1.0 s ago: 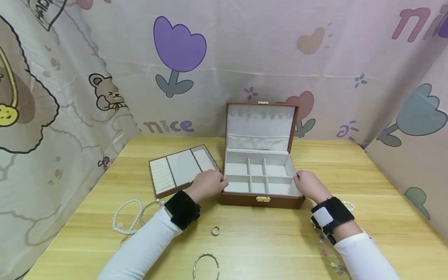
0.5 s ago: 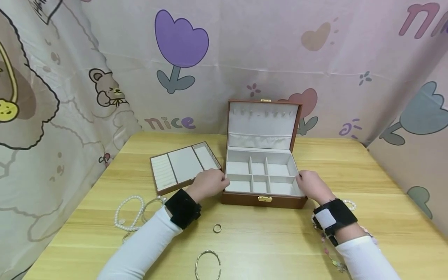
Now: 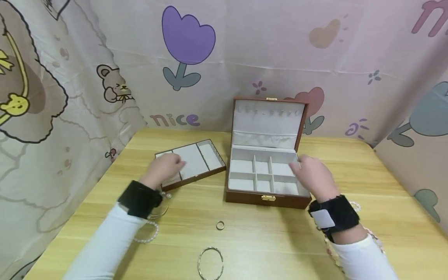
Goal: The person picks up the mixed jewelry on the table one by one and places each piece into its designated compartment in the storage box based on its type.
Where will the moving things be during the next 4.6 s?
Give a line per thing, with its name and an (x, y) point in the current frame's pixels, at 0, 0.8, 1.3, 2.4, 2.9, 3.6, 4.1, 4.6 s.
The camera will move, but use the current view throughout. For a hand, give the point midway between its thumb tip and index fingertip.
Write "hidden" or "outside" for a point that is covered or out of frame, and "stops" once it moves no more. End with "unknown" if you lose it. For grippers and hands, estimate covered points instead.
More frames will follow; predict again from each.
thin silver open bangle: (211, 264) (211, 264) (211, 264) (211, 264) (211, 264) (211, 264) (213, 260) (221, 251)
left hand: (177, 169) (152, 181) (150, 180) (197, 197) (206, 221) (207, 246) (204, 245) (209, 237)

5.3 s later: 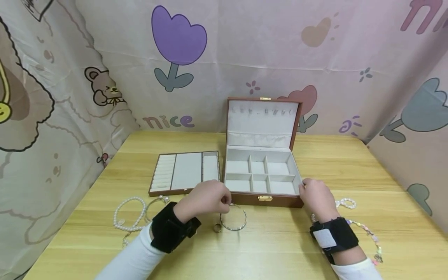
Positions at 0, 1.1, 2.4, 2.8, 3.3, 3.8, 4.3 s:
thin silver open bangle: (234, 217) (238, 171) (242, 186) stops
left hand: (218, 211) (224, 171) (227, 178) stops

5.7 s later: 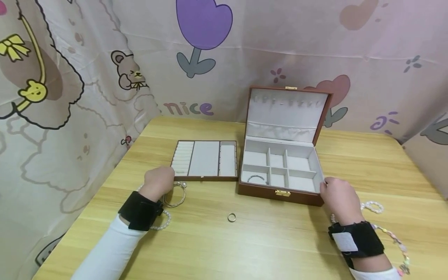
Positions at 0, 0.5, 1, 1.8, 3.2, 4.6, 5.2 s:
silver bangle with bead ends: (174, 194) (185, 194) (195, 193) (216, 192) (260, 159) stops
left hand: (162, 187) (172, 189) (184, 189) (205, 187) (246, 153) (253, 146) (254, 147)

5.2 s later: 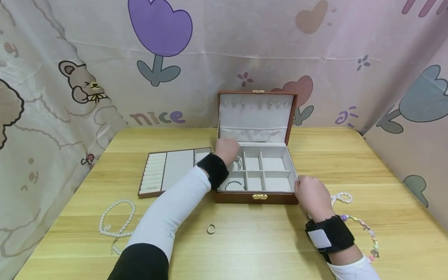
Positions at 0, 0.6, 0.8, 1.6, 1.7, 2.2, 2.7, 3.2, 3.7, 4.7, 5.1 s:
long white pearl necklace: (117, 222) (117, 222) (117, 222) (117, 222) (117, 222) (117, 222) (117, 222) (117, 222) (134, 241) (160, 231) (166, 229)
left hand: (228, 152) (227, 153) (227, 154) (229, 161) (230, 165) (211, 195) (147, 215) (127, 218) (130, 220) (144, 215) (151, 213)

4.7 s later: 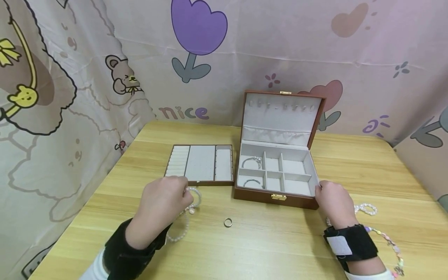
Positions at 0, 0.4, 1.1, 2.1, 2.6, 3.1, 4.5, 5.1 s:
long white pearl necklace: (185, 214) (192, 212) (224, 187) (269, 134) (260, 126) (263, 126) (267, 126) (267, 126)
left hand: (172, 198) (179, 195) (213, 159) (279, 101) (270, 98) (265, 101) (255, 136) (263, 137)

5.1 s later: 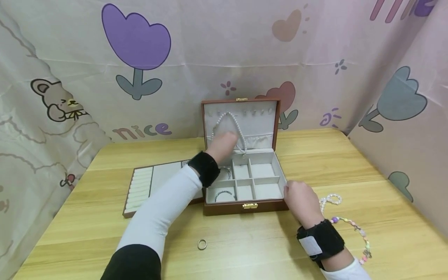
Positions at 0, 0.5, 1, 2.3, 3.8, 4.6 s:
small metal ring: (202, 244) (202, 244) (202, 244) (200, 240) (169, 213) (139, 197)
left hand: (228, 145) (226, 153) (199, 207) (195, 241) (161, 218) (133, 203)
right hand: (285, 192) (285, 194) (286, 194) (286, 193) (187, 213) (186, 207)

